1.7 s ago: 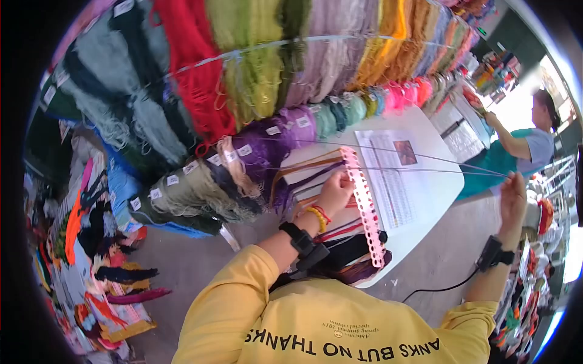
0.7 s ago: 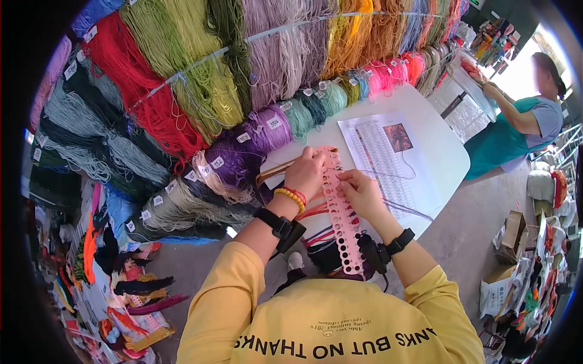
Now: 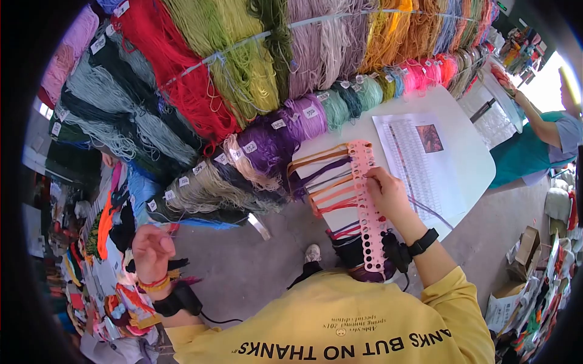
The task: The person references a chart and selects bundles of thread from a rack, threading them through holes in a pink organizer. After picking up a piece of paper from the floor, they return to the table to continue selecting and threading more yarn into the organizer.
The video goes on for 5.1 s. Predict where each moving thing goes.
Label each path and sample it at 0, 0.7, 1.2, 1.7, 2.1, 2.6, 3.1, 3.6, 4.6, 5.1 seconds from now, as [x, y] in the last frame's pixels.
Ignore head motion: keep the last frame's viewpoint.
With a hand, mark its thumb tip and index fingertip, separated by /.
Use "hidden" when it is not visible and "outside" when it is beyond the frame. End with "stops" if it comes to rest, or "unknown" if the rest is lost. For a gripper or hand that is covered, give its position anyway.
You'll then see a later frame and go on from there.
pink thread organizer with holes: [367, 207] [369, 204] [373, 203] [373, 205] [365, 208] [365, 208] [369, 207] [364, 208] [368, 213] [385, 197]
purple thread strand: [364, 180] [349, 166] [351, 161] [354, 157] [346, 166] [348, 164] [355, 175] [358, 193] hidden hidden
left hand: [160, 247]/[165, 227] [353, 167]/[356, 173] [357, 164]/[359, 161] [356, 162]/[355, 161] [338, 167]/[336, 165] [343, 156]/[335, 161] [347, 165]/[360, 164] [336, 170]/[342, 174] [365, 213]/[366, 209] [381, 189]/[379, 197]
right hand: [372, 180]/[372, 174] [371, 164]/[371, 162] [367, 159]/[369, 158] [365, 161]/[367, 159] [362, 169]/[363, 167] [362, 170]/[364, 168] [365, 173]/[366, 172] [369, 171]/[370, 170] [416, 181]/[412, 177] [443, 209]/[443, 199]

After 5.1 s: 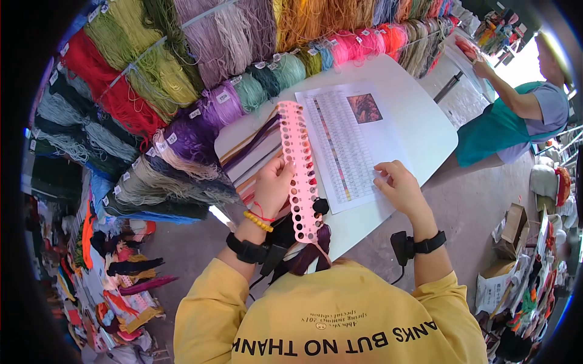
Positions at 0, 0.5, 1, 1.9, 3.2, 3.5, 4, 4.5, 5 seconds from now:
pink thread organizer with holes: [300, 172] [300, 173] [300, 173] [291, 162] [305, 159] [296, 157] [296, 167] [291, 167] [290, 167]
left hand: [293, 163]/[293, 172] [293, 165]/[293, 172] [293, 165]/[293, 170] [285, 154]/[285, 152] [283, 201]/[281, 194] [283, 186]/[283, 178] [284, 165]/[288, 161] [277, 164]/[278, 164] [280, 169]/[278, 169]
right hand: [379, 182]/[379, 170] [359, 186]/[353, 174] [357, 188]/[353, 170] [350, 188]/[350, 172] [185, 147]/[190, 143] [198, 136]/[205, 132] [214, 113]/[221, 110] [208, 121]/[218, 118] [218, 112]/[222, 113]

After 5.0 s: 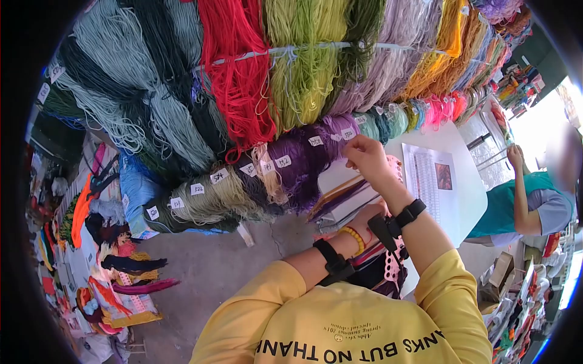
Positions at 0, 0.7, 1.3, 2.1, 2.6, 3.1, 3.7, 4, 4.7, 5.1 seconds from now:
pink thread organizer with holes: [394, 219] [386, 220] [386, 220] [386, 220] [387, 220] [391, 225] [388, 227] [384, 226] [387, 233] [389, 234]
light purple thread strand: [343, 152] [344, 152] [342, 160] [471, 211] [452, 221] [439, 220] [437, 216] [439, 215] [426, 215] [323, 202]
left hand: [388, 220]/[387, 220] [373, 222]/[375, 212] [328, 166]/[338, 141] [340, 171]/[349, 145] [380, 186]/[380, 193] [391, 192]/[389, 190] [380, 188]/[378, 189] [382, 185]/[389, 184] [355, 184]/[360, 189] [206, 216]/[197, 209]
right hand: [346, 150]/[345, 151] [348, 151]/[348, 153] [351, 152]/[350, 156] [544, 262]/[545, 255] [413, 194]/[410, 190] [401, 188]/[399, 187] [397, 194]/[397, 192] [394, 196]/[395, 194] [385, 223]/[404, 189] [388, 224]/[407, 189]

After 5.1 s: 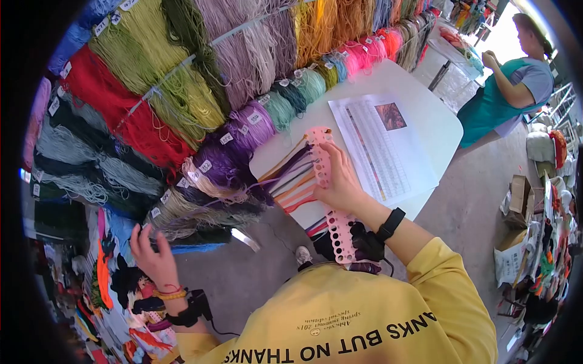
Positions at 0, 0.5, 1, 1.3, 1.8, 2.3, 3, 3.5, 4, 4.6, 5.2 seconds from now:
pink thread organizer with holes: [332, 196] [328, 198] [339, 195] [339, 195] [340, 195] [343, 188] [229, 238] [332, 187] [373, 146] stops
light purple thread strand: [251, 187] [282, 179] [293, 173] [292, 173] [293, 172] [296, 167] hidden hidden hidden hidden hidden
left hand: [157, 229]/[150, 226] [327, 208]/[329, 204] [335, 199]/[338, 194] [334, 197]/[336, 195] [334, 195]/[336, 197] [336, 184]/[339, 184] [220, 244]/[218, 229] [324, 193]/[326, 183] [372, 148]/[368, 148] stops
right hand: [321, 187]/[325, 144] [351, 193]/[348, 167] [411, 195]/[412, 182] [412, 194]/[411, 180] [403, 189]/[398, 178] [399, 187]/[393, 177] [400, 186]/[392, 177] [403, 184]/[395, 178] [427, 145]/[420, 142] [376, 54]/[375, 53] [376, 53]/[374, 53]

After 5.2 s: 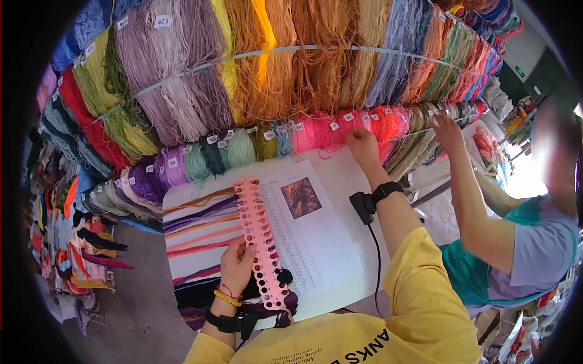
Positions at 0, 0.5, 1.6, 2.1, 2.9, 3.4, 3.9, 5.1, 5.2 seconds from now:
bright pink thread bunch: hidden [342, 143] [344, 157] [323, 167] [288, 199] [289, 202] [288, 206] [309, 243] [301, 262]
left hand: [252, 247]/[251, 240] [252, 248]/[251, 240] [287, 225]/[290, 218] [303, 190]/[310, 193] [233, 256]/[237, 267] [242, 256]/[245, 265] [243, 257]/[248, 264] [283, 291]/[287, 289] [274, 312]/[274, 307]
right hand: [347, 136]/[349, 135] [348, 132]/[347, 133] [355, 176]/[350, 177] [339, 194]/[337, 189] [347, 139]/[349, 138] [343, 140]/[346, 139] [350, 134]/[347, 136] [317, 299]/[313, 289] [321, 294]/[309, 274]

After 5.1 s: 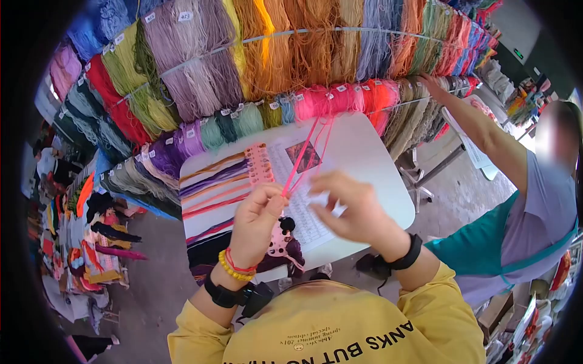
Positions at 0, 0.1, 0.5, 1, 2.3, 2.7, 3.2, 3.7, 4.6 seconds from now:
bright pink thread bunch: [305, 157] [297, 164] [278, 233] [321, 301] [409, 277] [401, 250] [296, 218] [292, 219] [280, 211]
left hand: [285, 201]/[289, 203] [275, 215]/[276, 213] [171, 254]/[182, 255] [311, 268]/[311, 269] [330, 268]/[338, 263] [248, 214]/[254, 213] [248, 179]/[249, 184] [252, 177]/[255, 176] [232, 182]/[233, 181]
right hand: [315, 210]/[310, 196] [317, 201]/[305, 174] [364, 211]/[372, 205] [365, 291]/[375, 247] [504, 264]/[495, 256] [368, 196]/[366, 193] [257, 171]/[260, 171] [256, 178]/[262, 170] [258, 184]/[262, 177]

